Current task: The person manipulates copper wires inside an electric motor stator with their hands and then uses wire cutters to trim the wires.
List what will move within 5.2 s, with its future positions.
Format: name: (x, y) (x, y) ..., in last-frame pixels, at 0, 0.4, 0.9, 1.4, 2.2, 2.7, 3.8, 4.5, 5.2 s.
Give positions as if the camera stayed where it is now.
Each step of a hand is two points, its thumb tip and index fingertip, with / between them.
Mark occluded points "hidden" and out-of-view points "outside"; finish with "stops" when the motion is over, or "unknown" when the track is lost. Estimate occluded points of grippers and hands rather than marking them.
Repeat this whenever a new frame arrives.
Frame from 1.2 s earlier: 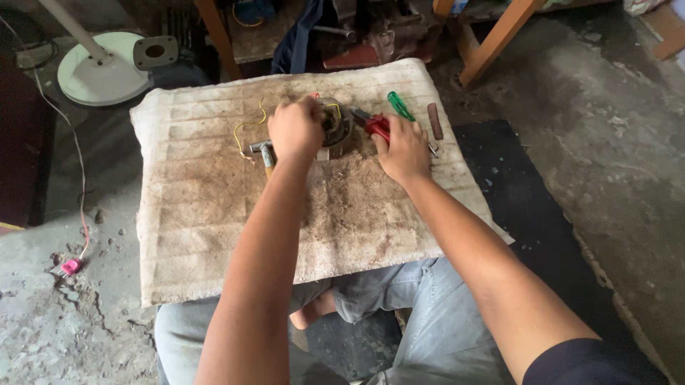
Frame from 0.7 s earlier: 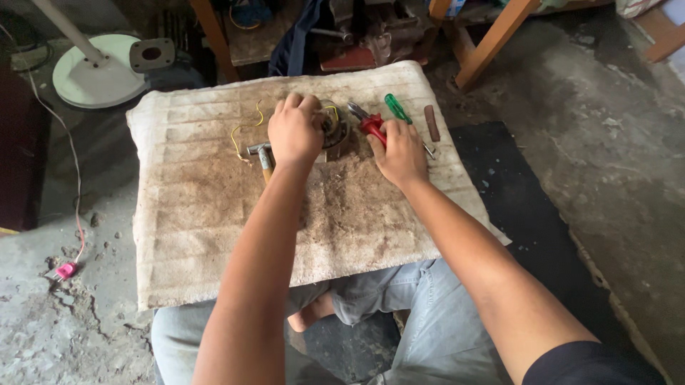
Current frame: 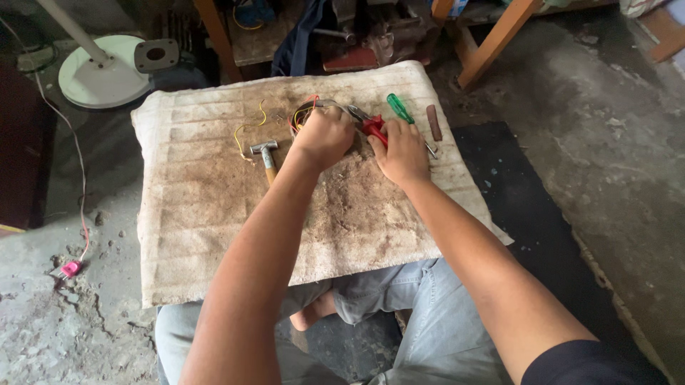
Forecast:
left hand: (343, 136)/(338, 131) (336, 131)/(334, 124) (345, 138)/(338, 133) (340, 135)/(337, 124) (324, 139)/(334, 136) (347, 141)/(343, 136) (328, 138)/(334, 135) (338, 161)/(290, 106) (335, 158)/(296, 114)
right hand: (370, 136)/(387, 135) (371, 136)/(388, 134) (371, 136)/(387, 133) (371, 136)/(386, 132) (371, 136)/(386, 133) (370, 136)/(388, 136) (372, 137)/(387, 134) (372, 139)/(390, 136) (400, 156)/(380, 140)

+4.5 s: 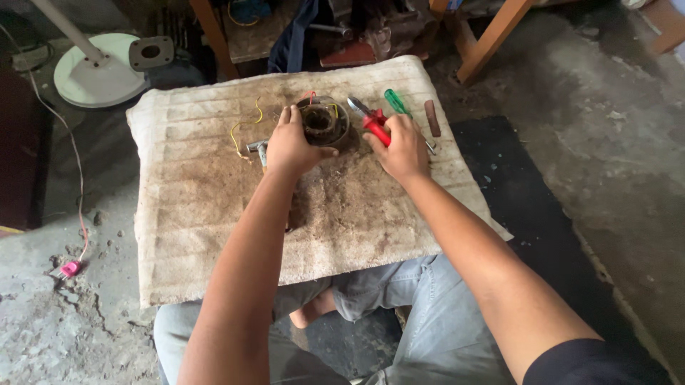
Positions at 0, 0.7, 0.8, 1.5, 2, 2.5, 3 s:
red-handled wire cutters: (374, 122) (366, 129) (369, 127) (358, 129) (358, 128) (362, 129) (365, 134)
left hand: (337, 158)/(287, 103) (333, 155)/(293, 111) (334, 155)/(294, 111) (334, 157)/(294, 114) (334, 160)/(296, 116) (333, 159)/(298, 121) (332, 160)/(285, 102)
right hand: (370, 135)/(388, 132) (399, 152)/(379, 136) (399, 147)/(379, 127) (397, 134)/(378, 123) (373, 139)/(373, 118) (370, 149)/(370, 134) (369, 149)/(370, 149)

